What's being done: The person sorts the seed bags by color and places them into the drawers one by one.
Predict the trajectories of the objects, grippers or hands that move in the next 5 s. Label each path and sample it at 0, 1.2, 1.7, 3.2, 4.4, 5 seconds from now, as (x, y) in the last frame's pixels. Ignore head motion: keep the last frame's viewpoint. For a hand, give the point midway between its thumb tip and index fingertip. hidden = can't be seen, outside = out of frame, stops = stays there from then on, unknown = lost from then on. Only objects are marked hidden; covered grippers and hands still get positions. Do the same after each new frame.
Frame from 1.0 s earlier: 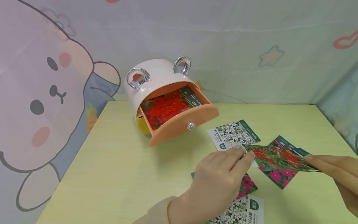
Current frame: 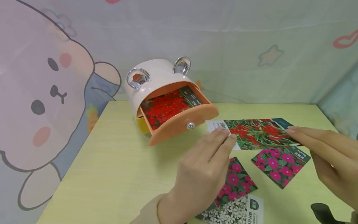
red flower seed packet with white label: (255, 134) (212, 111) (193, 109) (172, 105) stops
left hand: (227, 141) (200, 126) (184, 121) (161, 115) (158, 114) (155, 110)

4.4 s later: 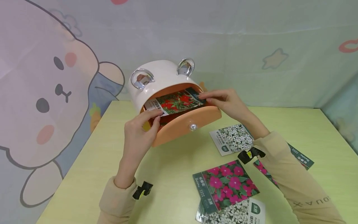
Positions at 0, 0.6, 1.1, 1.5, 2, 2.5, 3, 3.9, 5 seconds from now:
orange drawer: (186, 122) (186, 122) (186, 122) (186, 122) (186, 123) (186, 123) (185, 123) (181, 119) (177, 110)
left hand: (161, 115) (158, 111) (143, 101) (142, 99) (138, 95) (138, 91) (139, 91) unknown
right hand: (201, 100) (207, 98) (211, 110) (194, 125) (190, 126) (188, 128) (187, 127) (184, 123) (178, 112)

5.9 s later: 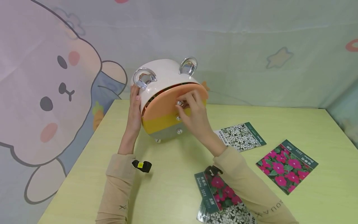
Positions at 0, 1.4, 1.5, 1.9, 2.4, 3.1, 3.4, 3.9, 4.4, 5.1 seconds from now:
right hand: (176, 104) (175, 101) (175, 101) (176, 102) (178, 115) (176, 118) (176, 118) (177, 118) (178, 119) (178, 122)

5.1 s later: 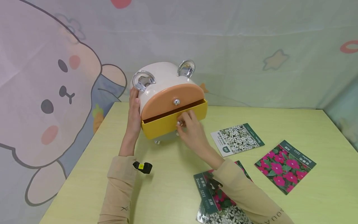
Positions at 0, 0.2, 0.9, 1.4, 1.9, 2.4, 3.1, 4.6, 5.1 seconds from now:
yellow drawer: (175, 121) (175, 121) (176, 123) (177, 124) (178, 125) (179, 127) (180, 127) (182, 131) (183, 131)
right hand: (177, 123) (178, 124) (180, 127) (182, 130) (183, 133) (185, 136) (186, 139) (190, 146) (190, 146)

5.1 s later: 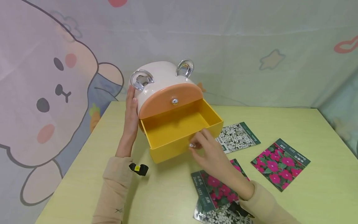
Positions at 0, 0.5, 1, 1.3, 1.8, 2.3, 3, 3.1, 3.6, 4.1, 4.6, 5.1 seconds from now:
left hand: (136, 93) (136, 103) (138, 117) (139, 125) (154, 140) (186, 165) (220, 194) (222, 195) (221, 196) (218, 192) stops
right hand: (189, 145) (191, 146) (197, 150) (200, 157) (206, 166) (216, 174) (228, 186) (229, 187) stops

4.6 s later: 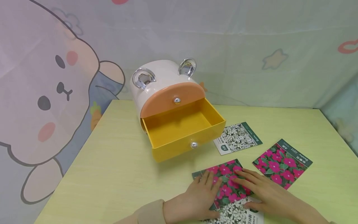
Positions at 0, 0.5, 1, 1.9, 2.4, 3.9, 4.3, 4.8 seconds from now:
pink flower seed packet: (225, 184) (225, 183) (225, 179) (230, 174) (235, 170) (246, 158) (244, 152) (233, 142)
left hand: (218, 192) (217, 191) (220, 189) (221, 181) (218, 177) (221, 166) (220, 162) (205, 152)
right hand: (231, 187) (232, 185) (235, 185) (241, 174) (247, 174) (274, 162) (276, 157) (262, 144)

